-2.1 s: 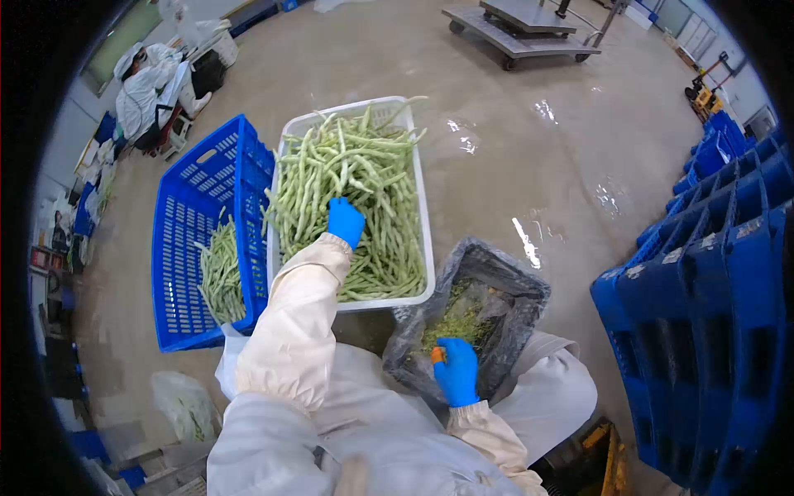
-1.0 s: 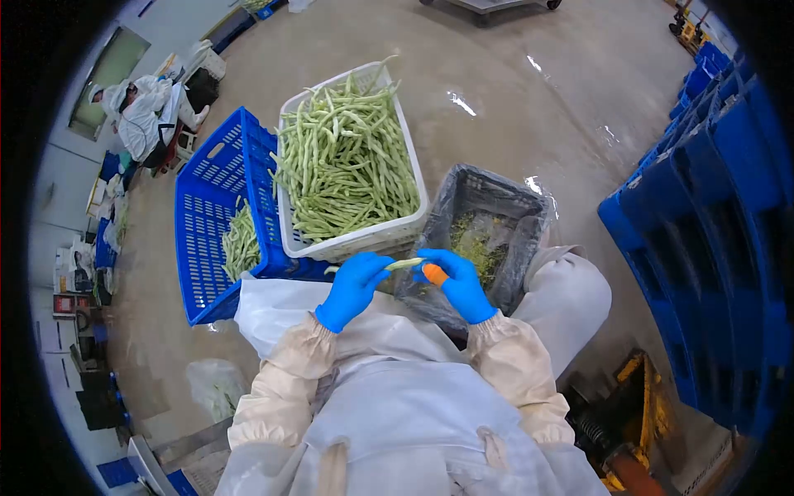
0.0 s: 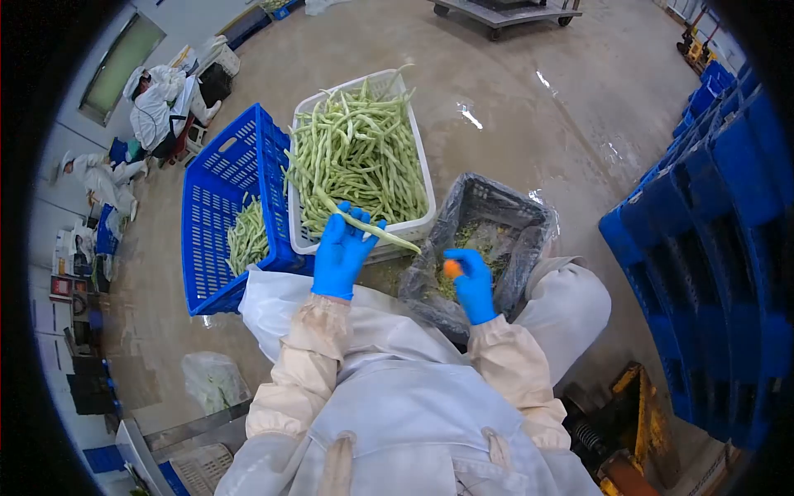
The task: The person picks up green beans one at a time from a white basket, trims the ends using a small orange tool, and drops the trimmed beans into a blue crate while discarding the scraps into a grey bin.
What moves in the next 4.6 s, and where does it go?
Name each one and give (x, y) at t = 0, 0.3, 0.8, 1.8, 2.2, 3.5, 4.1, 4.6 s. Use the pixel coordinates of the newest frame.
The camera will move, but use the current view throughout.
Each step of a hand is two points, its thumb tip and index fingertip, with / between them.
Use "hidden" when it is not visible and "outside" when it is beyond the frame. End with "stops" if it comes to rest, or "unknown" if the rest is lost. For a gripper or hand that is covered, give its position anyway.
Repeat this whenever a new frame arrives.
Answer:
small orange trimming tool: (452, 268) (441, 274) (439, 283) (454, 258) (442, 257) (448, 273) (443, 279) (436, 279)
green bean: (367, 227) (385, 235) (403, 255) hidden hidden hidden hidden hidden
green bean: hidden hidden hidden hidden (366, 207) (405, 267) (390, 226) (399, 225)
left hand: (335, 217)/(343, 205) (359, 222)/(367, 211) (383, 242)/(389, 236) (350, 192)/(351, 194) (327, 238)/(329, 227) (395, 275)/(397, 264) (370, 198)/(386, 190) (388, 206)/(396, 198)
right hand: (453, 261)/(454, 252) (434, 269)/(433, 263) (436, 269)/(433, 267) (453, 256)/(456, 247) (440, 248)/(444, 236) (442, 267)/(436, 262) (440, 270)/(434, 261) (431, 275)/(426, 275)

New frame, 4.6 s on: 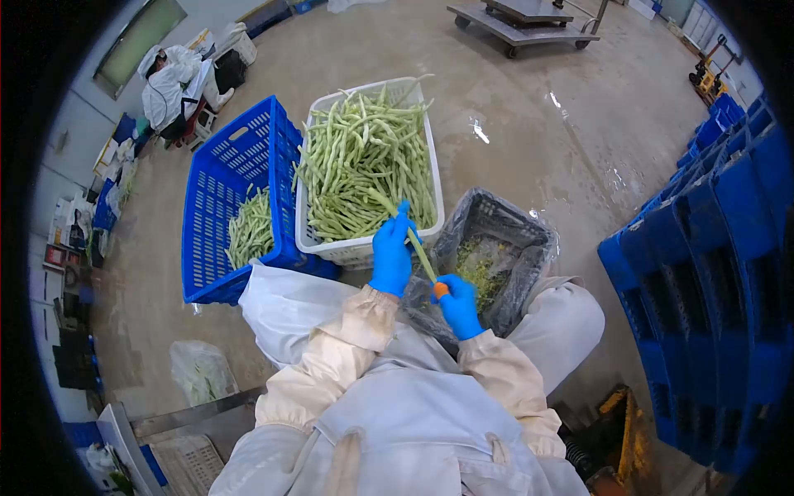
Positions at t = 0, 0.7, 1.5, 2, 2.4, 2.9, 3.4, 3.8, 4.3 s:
small orange trimming tool: (440, 290) (462, 272) (424, 285) (430, 294) (418, 306) (447, 283) (431, 296) (450, 280) (458, 289)
green bean: hidden hidden (354, 211) (397, 243) (411, 248) (403, 273) (392, 282) (420, 278) (236, 195)
left hand: (403, 215)/(410, 207) (296, 206)/(290, 206) (353, 247)/(355, 246) (413, 268)/(415, 270) (410, 253)/(415, 257) (389, 279)/(388, 288) (380, 286)/(381, 280) (405, 289)/(411, 289) (251, 208)/(245, 201)
right hand: (436, 286)/(432, 285) (467, 269)/(469, 259) (423, 279)/(423, 264) (429, 289)/(427, 276) (426, 294)/(426, 285) (450, 277)/(445, 256) (432, 291)/(430, 281) (443, 274)/(436, 273) (456, 293)/(461, 292)

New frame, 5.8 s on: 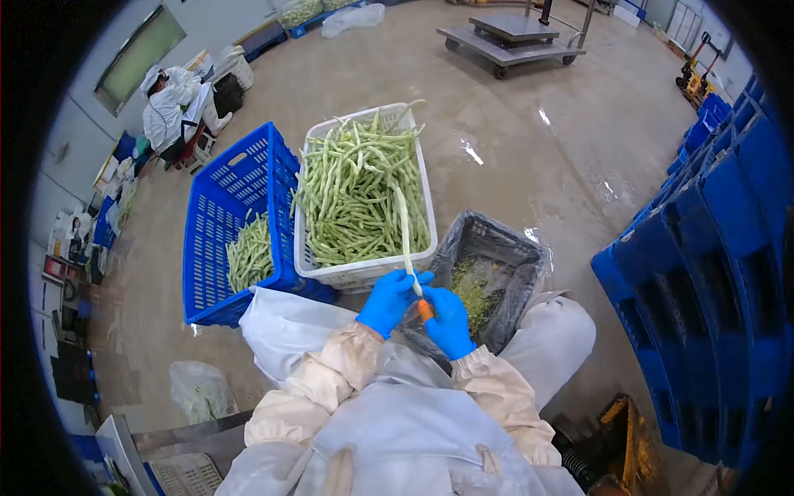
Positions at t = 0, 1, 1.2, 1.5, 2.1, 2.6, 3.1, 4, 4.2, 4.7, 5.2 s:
small orange trimming tool: (426, 310) (517, 282) (452, 297) (438, 307) (437, 301) (455, 301) (441, 299) (425, 310) (423, 313) (451, 292) (436, 304)
green bean: (406, 238) (400, 277) (405, 291) (392, 298) (410, 299) hidden hidden hidden hidden hidden hidden
green bean: hidden hidden hidden hidden hidden hidden hidden (399, 258) (401, 263) (396, 290) (381, 298)
left hand: (410, 278)/(419, 273) (397, 283)/(405, 284) (388, 299)/(395, 301) (378, 301)/(387, 299) (399, 306)/(403, 306) (278, 219)/(277, 215) (325, 235)/(323, 235) (398, 280)/(401, 278) (400, 281)/(402, 279) (369, 301)/(373, 298) (354, 301)/(358, 303)
right hand: (423, 307)/(425, 291) (498, 282)/(500, 278) (460, 287)/(461, 272) (438, 303)/(434, 289) (433, 297)/(427, 297) (458, 296)/(461, 289) (439, 297)/(441, 290) (422, 305)/(421, 292) (421, 307)/(419, 296) (461, 282)/(461, 269) (436, 300)/(431, 286)

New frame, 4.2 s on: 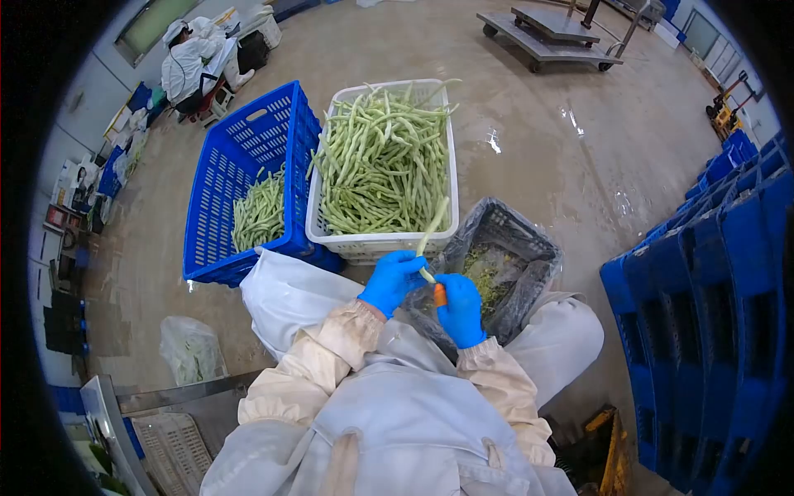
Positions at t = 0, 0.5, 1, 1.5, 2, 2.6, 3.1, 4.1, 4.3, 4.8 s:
small orange trimming tool: (440, 295) (472, 278) (454, 288) (449, 291) (450, 286) (451, 285) (447, 286) (458, 290) (451, 290) (422, 311)
green bean: (423, 241) (416, 268) (398, 274) (389, 273) (429, 283) hidden hidden hidden hidden hidden
green bean: hidden hidden hidden hidden hidden hidden hidden (409, 247) (403, 248) (413, 271)
left hand: (420, 259)/(422, 258) (386, 276)/(390, 273) (369, 275)/(372, 277) (365, 273)/(368, 277) (410, 295)/(413, 289) (320, 181)/(316, 181) (352, 184)/(353, 184) (407, 222)/(412, 225) (404, 220)/(409, 223) (433, 228)/(434, 224)
right hand: (438, 289)/(438, 277) (483, 269)/(485, 256) (454, 284)/(452, 269) (449, 286)/(445, 264) (441, 283)/(437, 283) (453, 289)/(453, 275) (446, 283)/(448, 277) (456, 281)/(453, 264) (447, 285)/(441, 272) (426, 302)/(423, 293)

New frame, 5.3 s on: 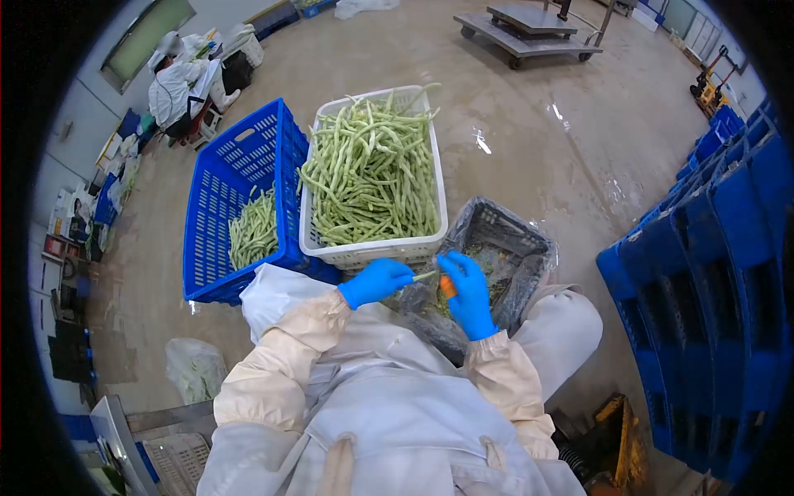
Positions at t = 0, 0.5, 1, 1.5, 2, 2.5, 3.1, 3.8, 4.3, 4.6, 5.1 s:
small orange trimming tool: (447, 285) (456, 281) (439, 285) (480, 286) (460, 283) (446, 286) (444, 286) (441, 274) (433, 293) (426, 299) (423, 302)
green bean: (413, 279) (426, 276) (422, 270) (217, 199) hidden hidden hidden hidden hidden hidden hidden
green bean: hidden hidden hidden hidden hidden (303, 171) (223, 177) (332, 189) (380, 238) (388, 239) (396, 245)
left hand: (411, 280)/(411, 281) (429, 281)/(432, 276) (419, 272)/(427, 270) (223, 202)/(227, 196) (320, 188)/(322, 184) (308, 197)/(311, 194) (261, 167)/(259, 162) (308, 164)/(312, 166) (367, 201)/(370, 204) (383, 195)/(383, 197) (389, 193)/(390, 196)
right hand: (454, 278)/(452, 260) (449, 277)/(445, 272) (433, 281)/(428, 277) (481, 289)/(486, 283) (462, 283)/(467, 265) (447, 286)/(451, 272) (444, 285)/(445, 276) (439, 267)/(443, 254) (431, 288)/(427, 270) (425, 294)/(423, 277) (421, 297)/(420, 282)

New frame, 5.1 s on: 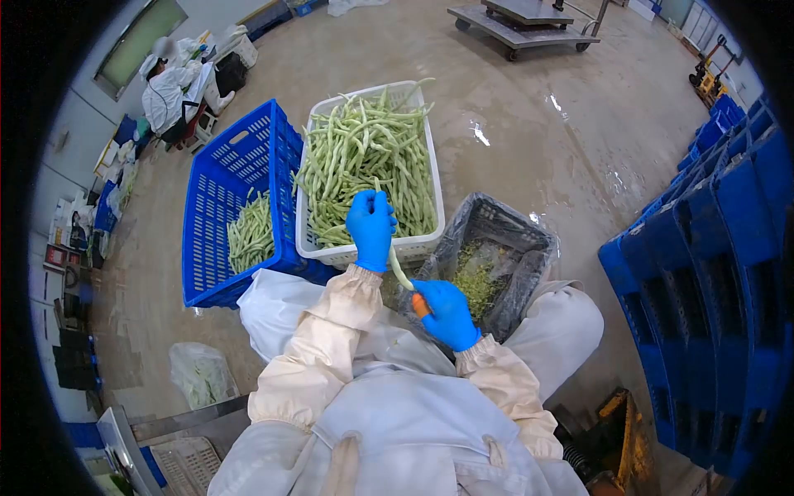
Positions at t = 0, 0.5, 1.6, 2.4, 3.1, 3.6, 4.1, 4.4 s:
small orange trimming tool: (419, 305) (499, 271) (470, 282) (456, 276) (448, 276) (450, 281) (436, 300) (432, 305)
green bean: (391, 248) (421, 253) (303, 211) hidden hidden hidden hidden hidden
green bean: hidden hidden hidden hidden (330, 180) (394, 237) (412, 246) (434, 263)
left hand: (382, 194)/(383, 197) (430, 255)/(429, 259) (305, 221)/(313, 214) (341, 182)/(339, 181) (303, 170)/(306, 171) (356, 214)/(360, 217) (410, 232)/(414, 236) (437, 253)/(444, 254)
right hand: (418, 300)/(416, 285) (494, 267)/(494, 261) (466, 279)/(465, 275) (457, 274)/(462, 261) (444, 271)/(448, 259) (444, 275)/(440, 265) (436, 295)/(436, 282) (435, 297)/(436, 286)

